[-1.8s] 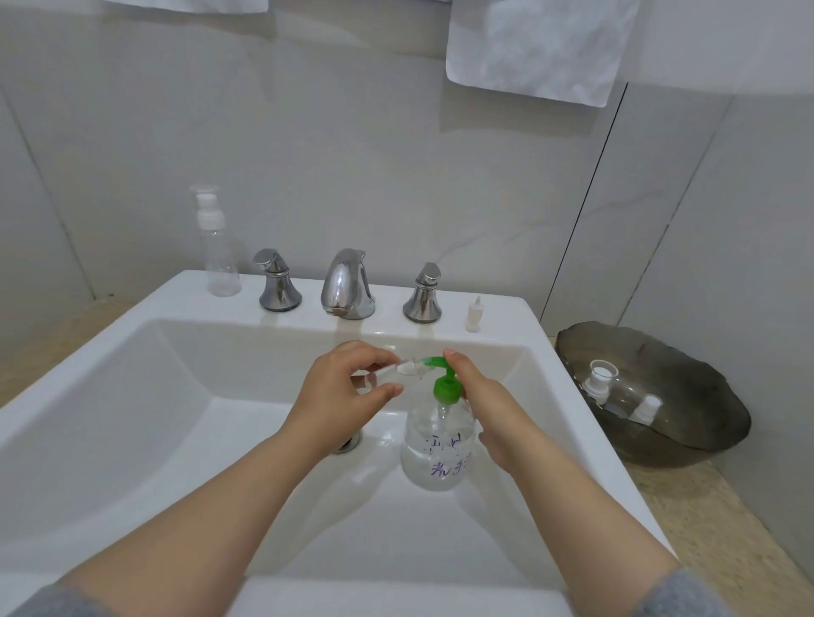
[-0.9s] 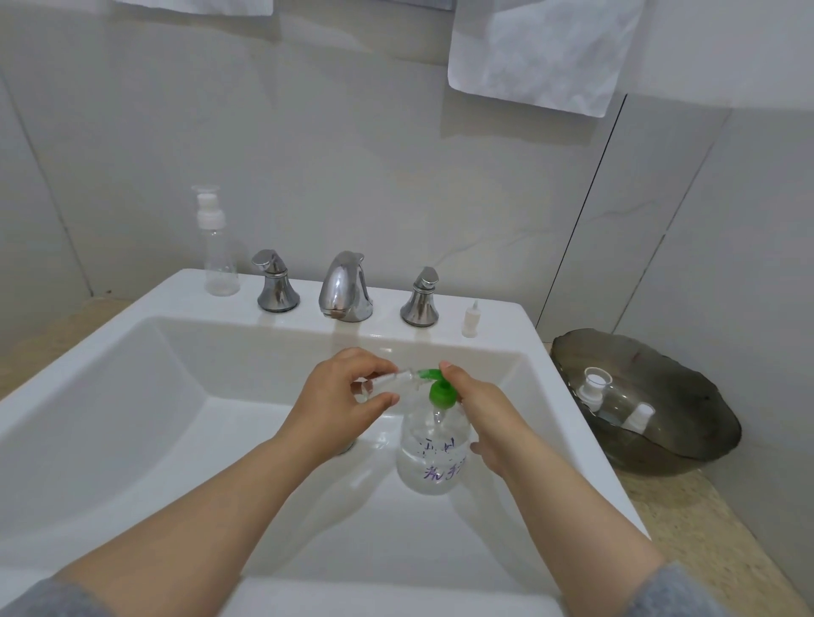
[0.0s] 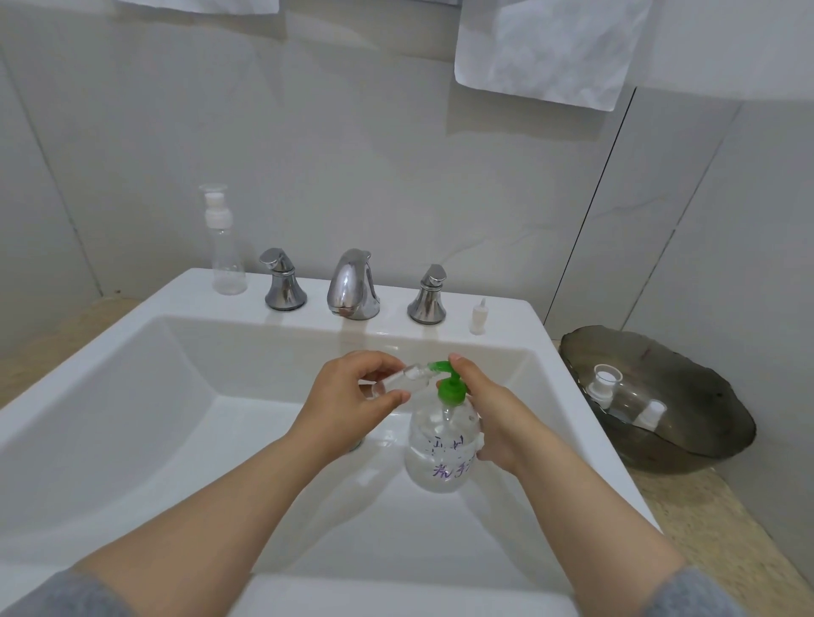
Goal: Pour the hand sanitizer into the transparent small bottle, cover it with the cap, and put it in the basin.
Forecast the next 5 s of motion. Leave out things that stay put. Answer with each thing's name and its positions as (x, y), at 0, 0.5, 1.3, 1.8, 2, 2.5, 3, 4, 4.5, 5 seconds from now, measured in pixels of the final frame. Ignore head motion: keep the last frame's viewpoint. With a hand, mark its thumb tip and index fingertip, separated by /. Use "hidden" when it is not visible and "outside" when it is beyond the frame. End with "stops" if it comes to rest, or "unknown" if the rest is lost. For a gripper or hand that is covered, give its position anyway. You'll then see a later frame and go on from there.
small white spray cap: (478, 318) (478, 318) (478, 318) (478, 318) (478, 318) (478, 318) (478, 318) (481, 316) (468, 301) (440, 321)
left hand: (405, 395)/(406, 374) (405, 394)/(407, 375) (407, 399)/(409, 379) (407, 396)/(404, 377) (407, 396)/(404, 377) (408, 399)/(405, 380) (394, 408)/(399, 384) (400, 389)/(391, 371) (396, 381)/(389, 362) (397, 386)/(397, 363)
right hand: (445, 357)/(436, 380) (452, 356)/(440, 382) (452, 357)/(435, 381) (454, 355)/(439, 381) (449, 355)/(433, 382) (456, 359)/(442, 385) (485, 336)/(466, 360) (469, 313)/(493, 305) (463, 298)/(466, 298) (438, 330)/(431, 321)

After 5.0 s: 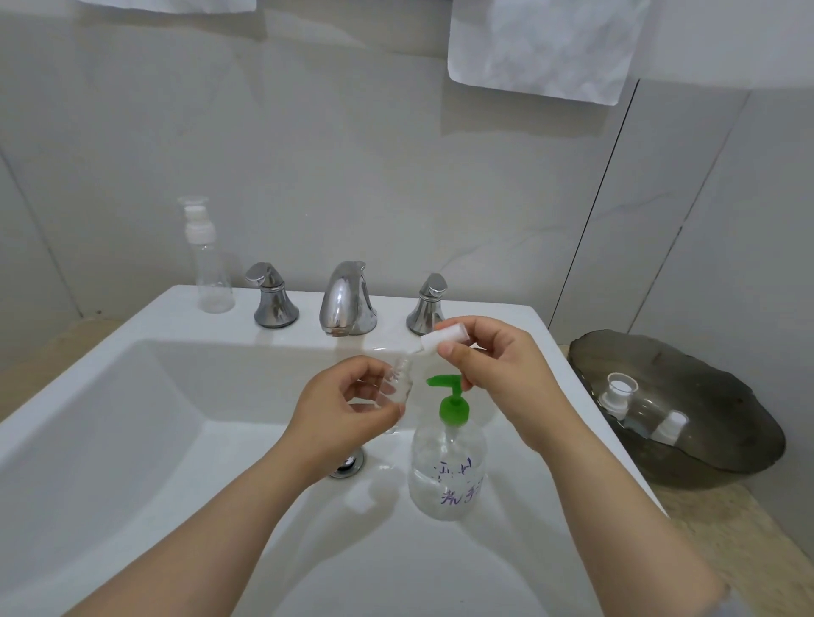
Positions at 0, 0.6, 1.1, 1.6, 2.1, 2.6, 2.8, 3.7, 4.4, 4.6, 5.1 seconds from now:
small white spray cap: (444, 337) (431, 346) (431, 349) stops
left hand: (399, 410)/(398, 384) (412, 414)/(413, 384) (413, 412)/(409, 383) (414, 413)/(410, 382) (414, 413)/(410, 383) (413, 412)/(409, 383) (411, 412)/(409, 383) (411, 412)/(409, 382) (413, 412)/(411, 383) (414, 414)/(410, 383) (419, 415)/(413, 382)
right hand: (441, 347)/(434, 337) (415, 356)/(426, 360) (420, 356)/(426, 328) (416, 359)/(425, 341) (418, 364)/(424, 336) (425, 367)/(427, 322) (420, 363)/(426, 321) (420, 360)/(429, 320) (423, 363)/(424, 330) (424, 364)/(425, 327) (425, 360)/(425, 341)

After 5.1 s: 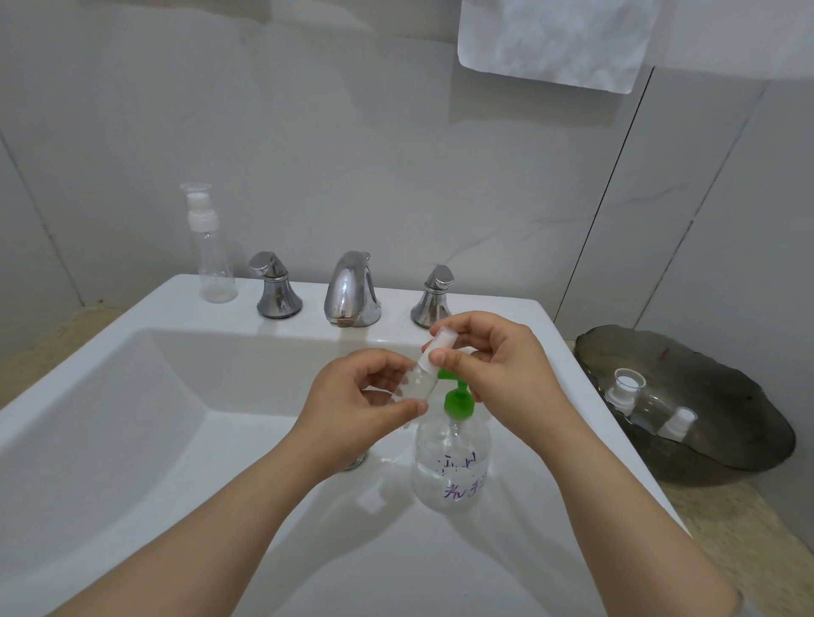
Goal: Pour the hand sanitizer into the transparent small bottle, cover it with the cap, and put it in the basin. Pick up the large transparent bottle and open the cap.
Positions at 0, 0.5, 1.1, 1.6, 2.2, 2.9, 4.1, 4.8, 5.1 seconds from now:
small transparent bottle: (415, 387) (456, 402) (743, 394) (718, 439) (706, 438) (699, 441) stops
small white spray cap: (439, 346) (478, 354) (796, 340) (735, 410) (717, 416) (709, 418) stops
large transparent bottle: (215, 267) (215, 267) (215, 267) (215, 267) (215, 267) (215, 267) (211, 270) (292, 464) (368, 528)
large white pump cap: (200, 210) (200, 210) (200, 210) (200, 210) (200, 210) (200, 210) (198, 215) (356, 404) (470, 551)
left hand: (424, 408)/(418, 375) (432, 418)/(419, 386) (424, 434)/(421, 416) (422, 432)/(421, 413) (422, 429)/(419, 408) (251, 405)/(250, 392) (229, 278)/(210, 264) (316, 497)/(304, 447) (358, 553)/(369, 467)
right hand: (431, 353)/(432, 333) (464, 357)/(474, 343) (773, 330)/(786, 331) (719, 411)/(725, 414) (713, 426)/(734, 398) (373, 398)/(371, 378) (328, 391)/(320, 397) (402, 418)/(414, 384) (448, 458)/(480, 511)

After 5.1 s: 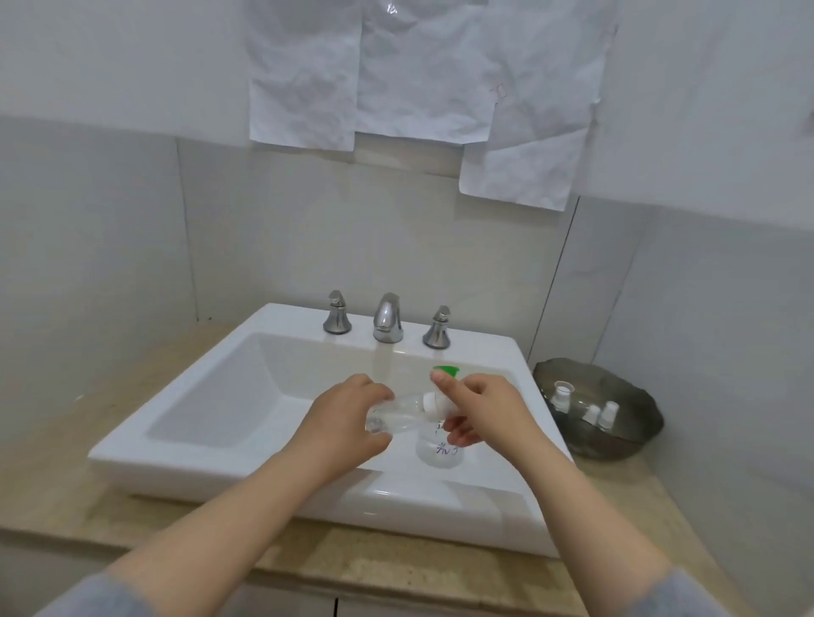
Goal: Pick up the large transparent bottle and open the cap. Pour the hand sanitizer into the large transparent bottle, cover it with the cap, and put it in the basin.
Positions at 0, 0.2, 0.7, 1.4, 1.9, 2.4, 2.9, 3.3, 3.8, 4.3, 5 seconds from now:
large transparent bottle: (394, 413) (403, 411) (404, 401) (413, 409) (401, 393) (403, 393) (409, 390) (409, 386) stops
large white pump cap: (438, 405) (452, 398) (443, 389) (460, 388) (499, 360) (483, 339) stops
left hand: (389, 425)/(396, 391) (401, 423)/(403, 394) (404, 411)/(409, 386) (410, 425)/(413, 404) (399, 414)/(396, 400) (401, 414)/(398, 399) (411, 408)/(407, 391) (410, 400)/(408, 375) (404, 393)/(405, 366) stops
right hand: (432, 374)/(447, 409) (439, 415)/(440, 386) (430, 371)/(447, 390) (452, 403)/(452, 386) (491, 369)/(493, 345) (479, 340)/(483, 320) (459, 371)/(452, 362) (449, 392)/(443, 369) (431, 421)/(442, 362) (434, 434)/(441, 363) (430, 427)/(441, 365)

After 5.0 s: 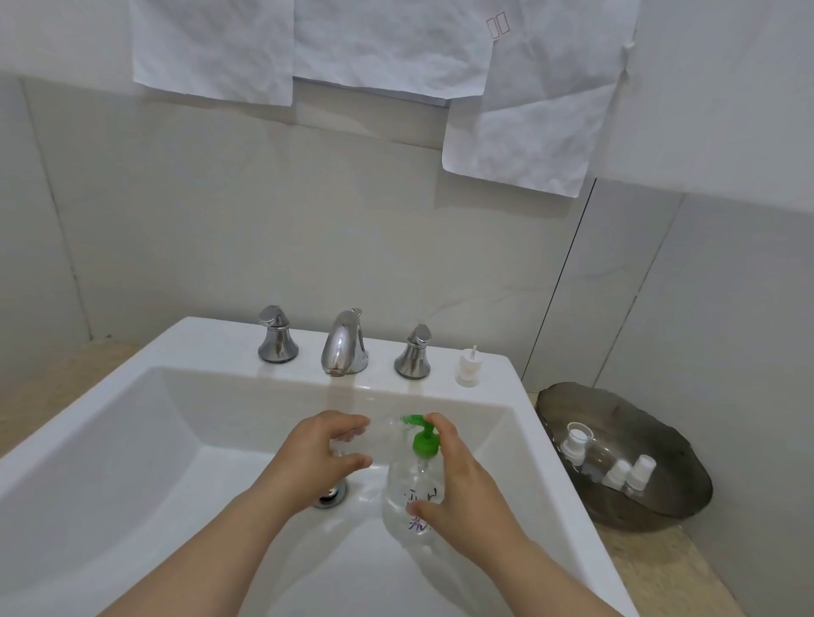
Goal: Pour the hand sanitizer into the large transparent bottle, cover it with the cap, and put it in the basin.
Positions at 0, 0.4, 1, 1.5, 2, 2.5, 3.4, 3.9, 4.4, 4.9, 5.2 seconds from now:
right hand: (406, 506)/(420, 415) (447, 415)/(432, 438) (425, 417)/(409, 444) (424, 424)/(408, 455) (422, 422)/(410, 444) (423, 405)/(412, 435) (425, 416)/(419, 443) (429, 411)/(413, 441) (429, 415)/(419, 440) (426, 417)/(418, 442) (430, 406)/(418, 438)

